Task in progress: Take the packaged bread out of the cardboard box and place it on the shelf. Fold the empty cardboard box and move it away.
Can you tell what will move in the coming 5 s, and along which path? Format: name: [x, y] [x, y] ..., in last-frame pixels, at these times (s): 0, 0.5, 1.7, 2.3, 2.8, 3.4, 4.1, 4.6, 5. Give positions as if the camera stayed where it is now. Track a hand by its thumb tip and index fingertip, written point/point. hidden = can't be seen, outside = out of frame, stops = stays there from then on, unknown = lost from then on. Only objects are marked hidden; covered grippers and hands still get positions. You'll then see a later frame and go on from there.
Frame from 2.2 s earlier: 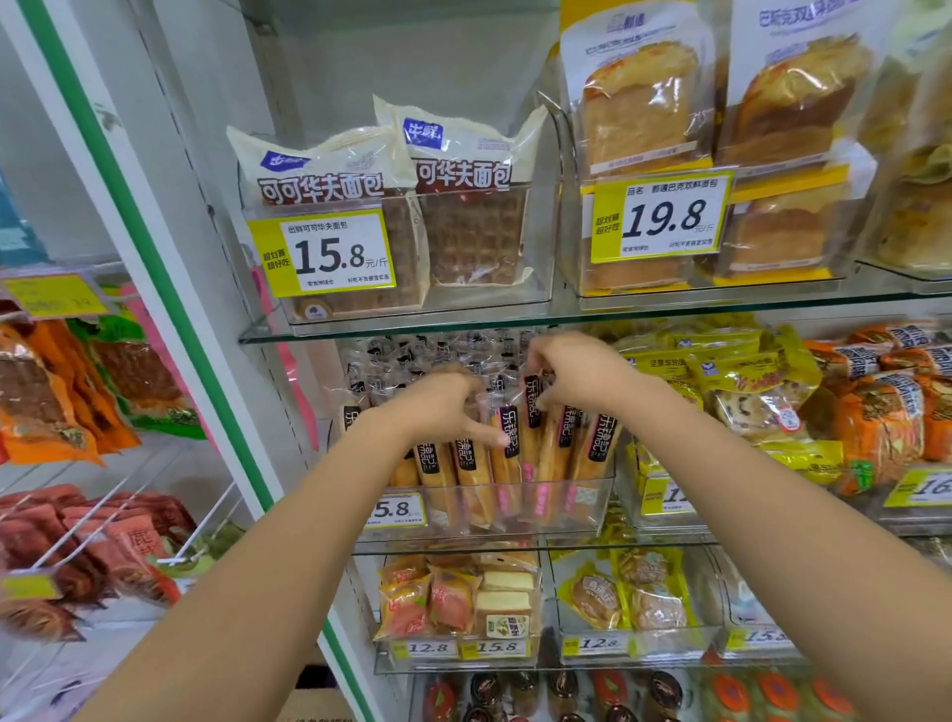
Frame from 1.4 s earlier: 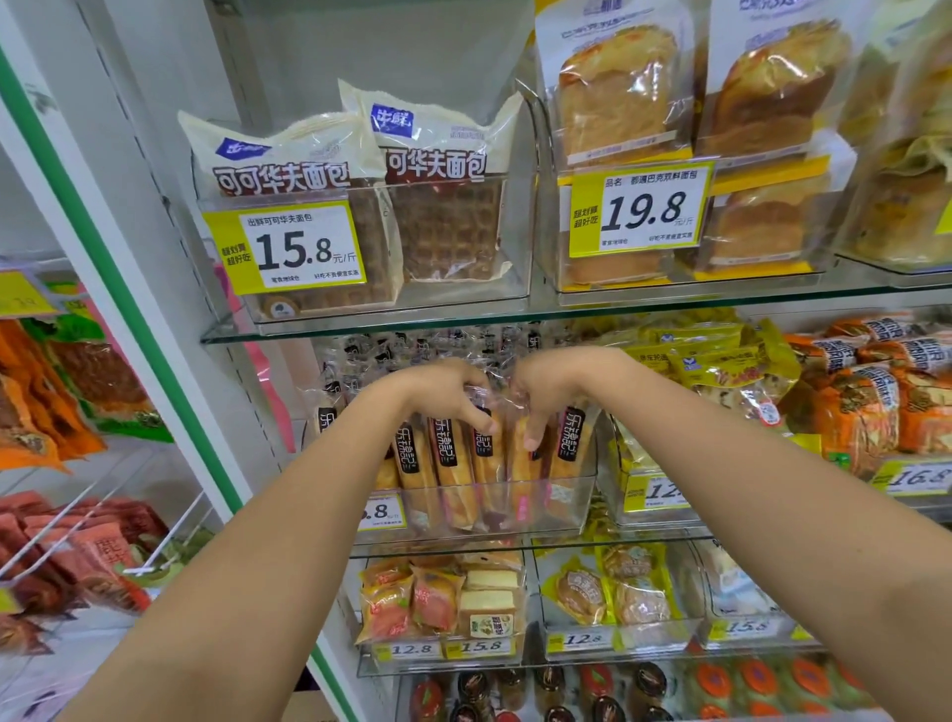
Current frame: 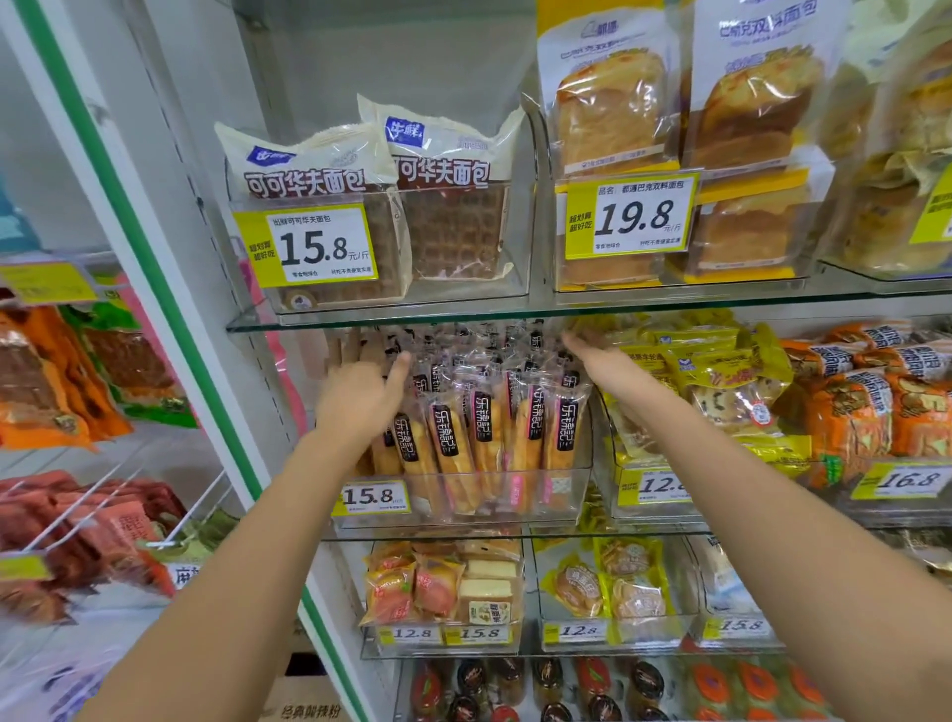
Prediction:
left hand: [405, 355]/[379, 344] [415, 375]/[401, 362] [397, 379]/[383, 347] outside outside outside outside outside outside
right hand: [560, 330]/[579, 327] [518, 350]/[538, 338] [449, 345]/[450, 343] outside outside outside outside outside outside

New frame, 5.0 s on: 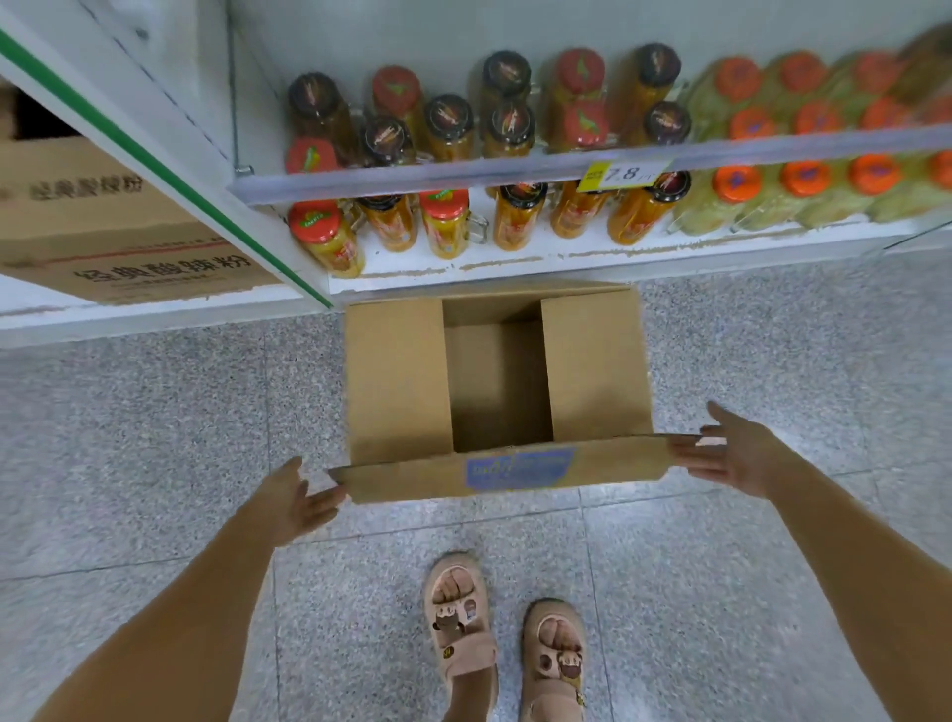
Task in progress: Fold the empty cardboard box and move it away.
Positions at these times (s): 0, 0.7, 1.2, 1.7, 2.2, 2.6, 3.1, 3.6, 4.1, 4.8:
brown cardboard box with blue logo: [500, 387] [502, 385] [481, 428] [482, 439] [447, 445] [259, 453] outside hidden hidden outside
left hand: [310, 458]/[326, 475] [383, 440]/[389, 438] [340, 465]/[373, 493] [304, 437]/[328, 480] [296, 476]/[269, 501] outside outside unknown
right hand: [695, 404]/[691, 429] [611, 254]/[628, 283] [608, 318]/[595, 312] [586, 388]/[605, 403] [569, 372]/[586, 378] [419, 248]/[476, 248] outside outside unknown

